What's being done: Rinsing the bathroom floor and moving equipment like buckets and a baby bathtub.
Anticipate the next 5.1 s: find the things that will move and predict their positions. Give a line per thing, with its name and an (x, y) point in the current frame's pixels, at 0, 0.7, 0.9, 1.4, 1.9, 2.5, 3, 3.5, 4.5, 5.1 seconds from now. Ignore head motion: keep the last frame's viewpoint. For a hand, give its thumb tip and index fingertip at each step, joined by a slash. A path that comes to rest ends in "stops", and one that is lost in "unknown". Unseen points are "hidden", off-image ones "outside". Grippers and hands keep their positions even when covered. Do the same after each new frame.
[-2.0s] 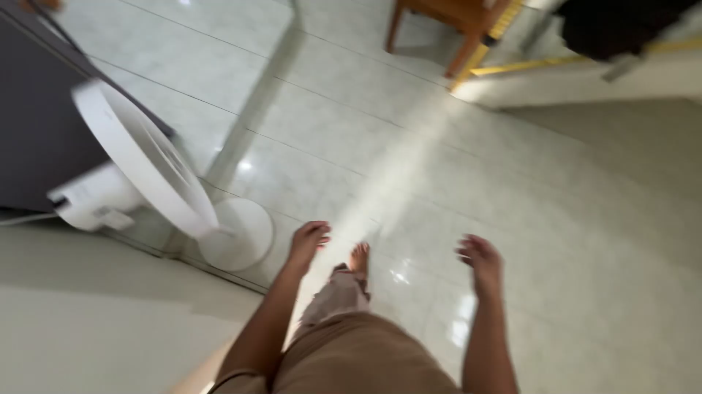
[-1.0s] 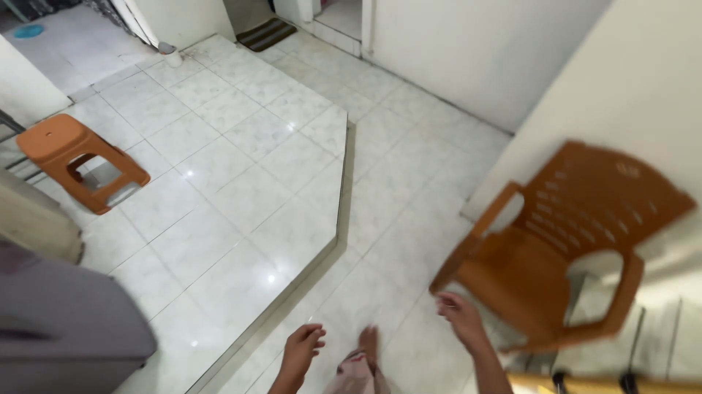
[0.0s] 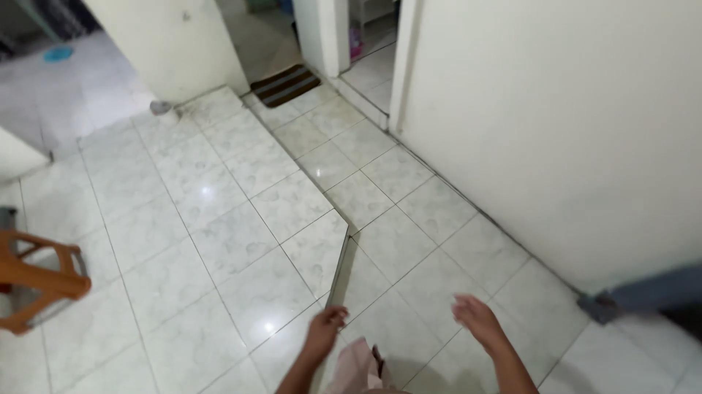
left hand: (341, 316)/(346, 314) (370, 158)/(369, 156) (342, 151)/(340, 154) (309, 128)/(309, 132) (297, 71)/(300, 74) (263, 58)/(265, 62) (241, 18)/(244, 21) (216, 36)/(218, 40) outside/(212, 1) (221, 17)/(224, 20)
right hand: (457, 311)/(456, 301) (448, 165)/(446, 158) (430, 150)/(429, 148) (362, 91)/(357, 90) (339, 66)/(337, 68) (296, 30)/(295, 34) (297, 9)/(297, 11) (254, 7)/(252, 9) outside (240, 16)/(240, 17)

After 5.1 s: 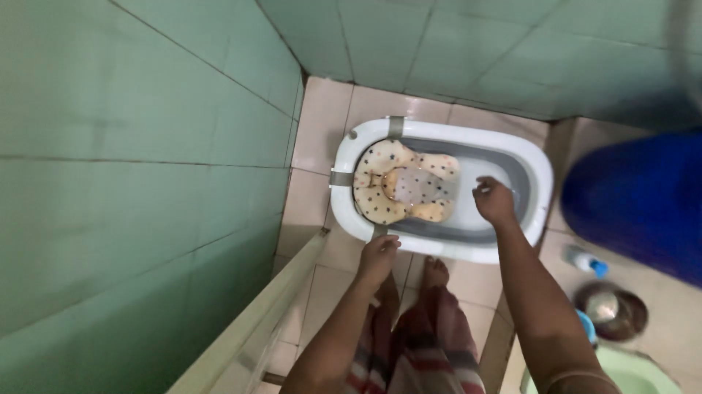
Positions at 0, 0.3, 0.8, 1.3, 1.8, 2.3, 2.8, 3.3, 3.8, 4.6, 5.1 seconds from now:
white and grey baby bathtub with star cushion: (441, 189) (450, 189) (448, 173) (435, 227) (437, 204) (358, 175) (109, 204) (239, 305) (387, 290) (502, 278) (485, 272)
left hand: (394, 242)/(398, 240) (384, 234)/(383, 231) (351, 215)/(328, 204) (337, 256)/(324, 247) (341, 223)/(334, 208) (319, 185)/(330, 181) (184, 222)/(192, 220) (253, 300)/(268, 297) (361, 297)/(367, 284) (374, 264)/(375, 257) (343, 237)/(346, 231)
right hand: (474, 190)/(478, 180) (461, 161)/(472, 133) (462, 143)/(470, 126) (459, 228)/(458, 211) (465, 238)/(463, 226) (386, 257)/(396, 257) (205, 238)/(206, 222) (286, 320)/(310, 329) unknown

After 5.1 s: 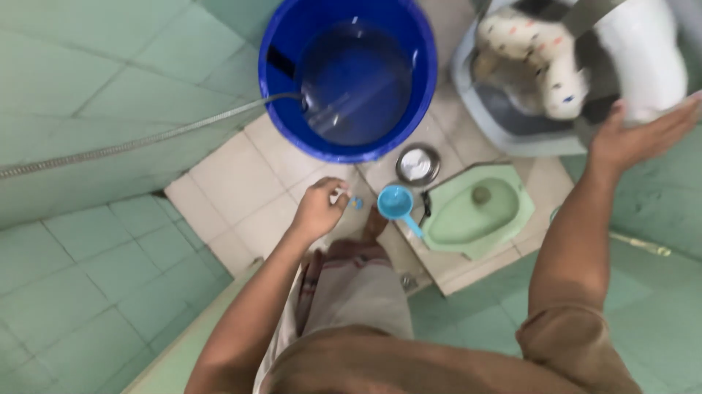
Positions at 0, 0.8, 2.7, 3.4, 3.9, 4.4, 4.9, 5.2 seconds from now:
white and grey baby bathtub with star cushion: (576, 71) hidden (87, 312) hidden hidden hidden hidden hidden
small blue hand-shaped toy: (356, 202) (356, 202) outside outside outside outside outside outside
left hand: (346, 195)/(345, 187) (297, 219)/(298, 217) unknown
right hand: (615, 112)/(691, 103) (354, 216)/(357, 208) outside outside outside outside outside outside

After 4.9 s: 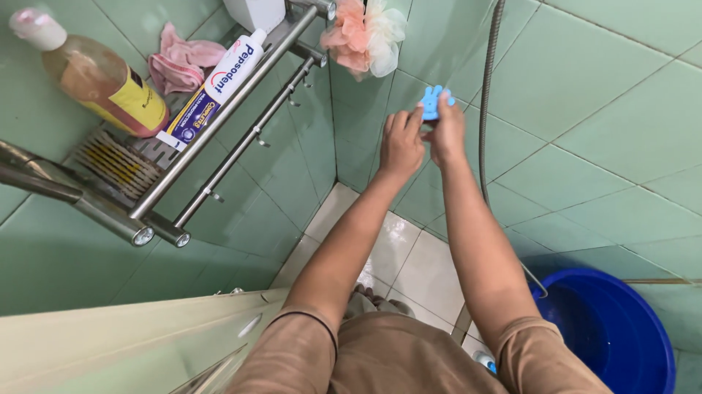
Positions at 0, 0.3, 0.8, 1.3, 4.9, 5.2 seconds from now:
small blue hand-shaped toy: (434, 103) (435, 107) (447, 102) (457, 73) hidden hidden
left hand: (419, 127)/(422, 106) (433, 120)/(432, 132) (436, 124)/(442, 112) (414, 129)/(409, 130) unknown
right hand: (437, 97)/(430, 98) (464, 83)/(446, 106) (458, 78)/(452, 86) (473, 44)/(473, 54) (642, 356)/(643, 351) (647, 373)/(649, 369)

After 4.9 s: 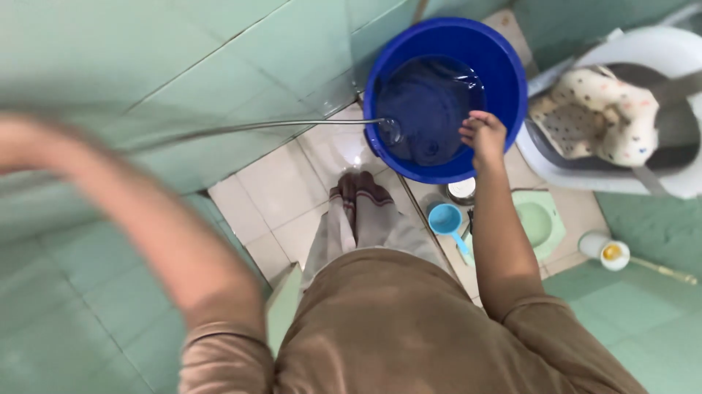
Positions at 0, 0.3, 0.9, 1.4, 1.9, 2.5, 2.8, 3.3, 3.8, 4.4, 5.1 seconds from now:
right hand: (471, 119)/(471, 111) (481, 135)/(481, 127) (485, 232)/(489, 227) (473, 271)/(478, 269) (482, 294)/(486, 292) outside outside outside outside outside (464, 392)/(462, 382)

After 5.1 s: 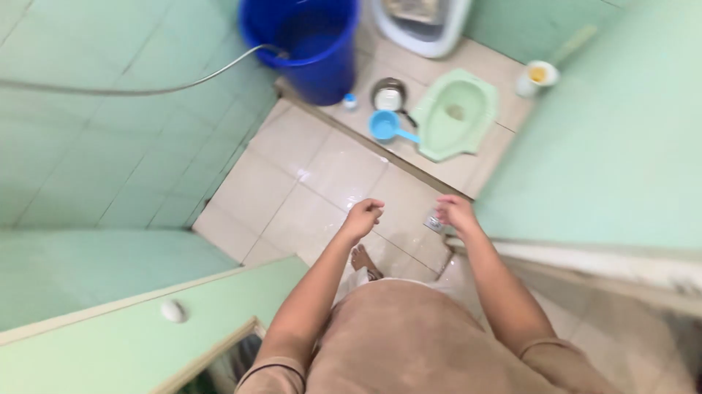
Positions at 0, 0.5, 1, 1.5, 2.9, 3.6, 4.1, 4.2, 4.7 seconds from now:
light blue water dipper: (384, 126) (384, 126) (391, 120) (382, 74) outside (506, 366) outside outside outside
left hand: (378, 208)/(380, 204) (311, 143)/(314, 142) (324, 108)/(325, 104) (305, 82)/(306, 81) (330, 55)/(333, 54) (442, 291)/(449, 291) (566, 391)/(568, 393) outside outside
right hand: (442, 206)/(436, 200) (419, 154)/(418, 158) (395, 140)/(405, 135) (390, 112)/(395, 109) (333, 25)/(337, 21) (445, 358)/(449, 360) outside outside outside

